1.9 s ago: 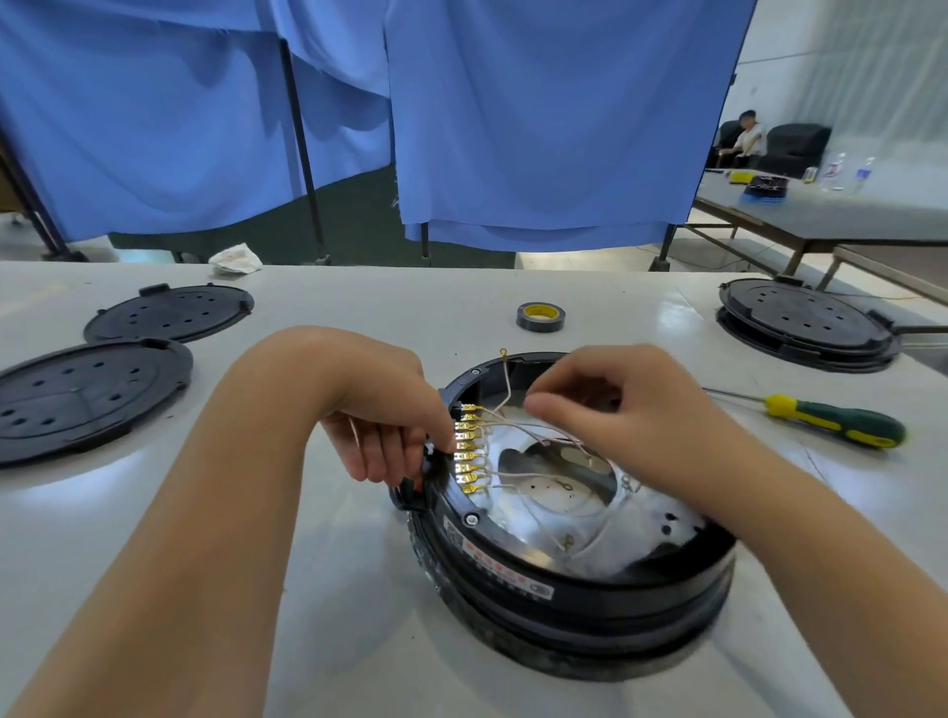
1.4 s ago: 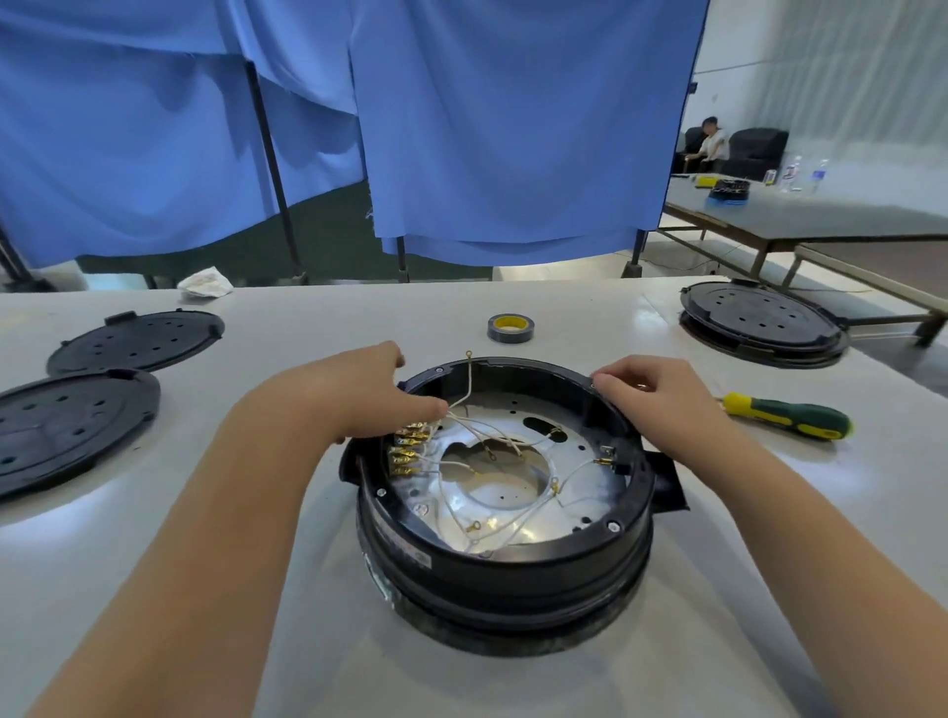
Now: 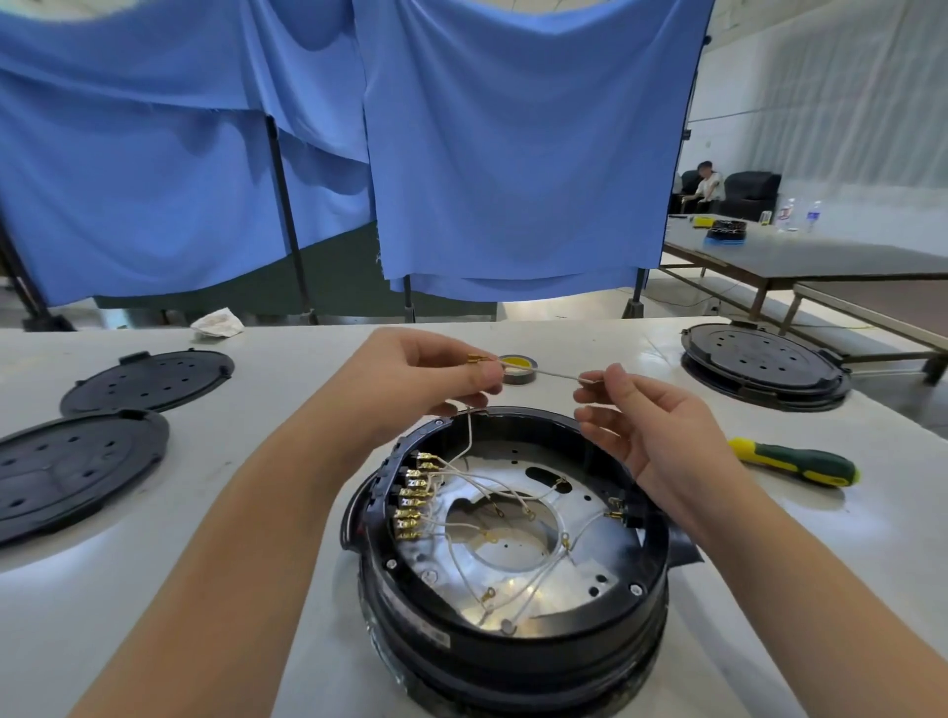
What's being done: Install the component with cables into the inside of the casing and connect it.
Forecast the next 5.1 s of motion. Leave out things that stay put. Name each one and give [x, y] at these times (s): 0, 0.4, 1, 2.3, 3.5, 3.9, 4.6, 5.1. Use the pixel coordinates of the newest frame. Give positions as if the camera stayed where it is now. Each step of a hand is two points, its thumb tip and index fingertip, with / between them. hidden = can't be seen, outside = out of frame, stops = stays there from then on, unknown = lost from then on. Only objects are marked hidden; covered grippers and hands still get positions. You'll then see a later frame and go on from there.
round black casing with metal plate: [512, 560] [512, 560] [509, 565] [494, 569] [503, 556] [507, 560] [516, 569] [537, 578]
white wire with brass terminals: [542, 372] [525, 368] hidden [614, 512] [553, 512] stops
white wire with brass terminals: hidden hidden hidden hidden hidden hidden [595, 371] [520, 434]
left hand: [501, 366]/[506, 368] [488, 339]/[498, 338] [563, 456]/[589, 460] [598, 489]/[608, 508] [483, 430]/[489, 394] [468, 433]/[481, 399] [479, 444]/[478, 412] [507, 443]/[469, 419]
right hand: [611, 368]/[577, 384] [577, 383]/[555, 412] [588, 434]/[572, 441] [582, 432]/[565, 436] [619, 459]/[609, 458] [585, 446]/[590, 451] [607, 380]/[605, 395] [558, 434]/[544, 425]

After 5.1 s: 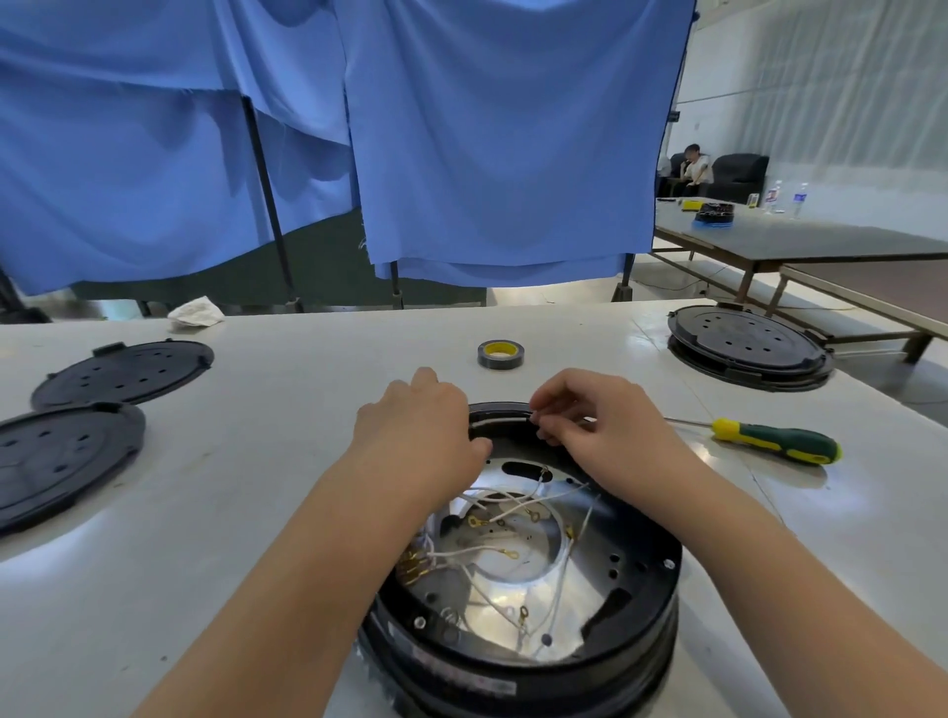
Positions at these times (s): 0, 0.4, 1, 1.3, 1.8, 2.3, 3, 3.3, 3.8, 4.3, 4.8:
round black casing with metal plate: [521, 563] [511, 573] stops
white wire with brass terminals: [504, 419] [519, 415] [522, 411] [525, 411] hidden hidden [542, 512] stops
left hand: [491, 428]/[452, 404] [529, 408]/[530, 408] [524, 408]/[533, 414] [524, 409]/[533, 411] [545, 425]/[540, 433] [575, 476]/[583, 483] [575, 481]/[593, 480] [571, 482]/[602, 483] [574, 484]/[600, 485] [571, 479]/[599, 482] [568, 477]/[592, 477]
right hand: [542, 418]/[527, 409] [540, 411]/[536, 395] [546, 405]/[537, 389] [538, 412]/[536, 387] [589, 388]/[572, 378] [573, 405]/[555, 407] stops

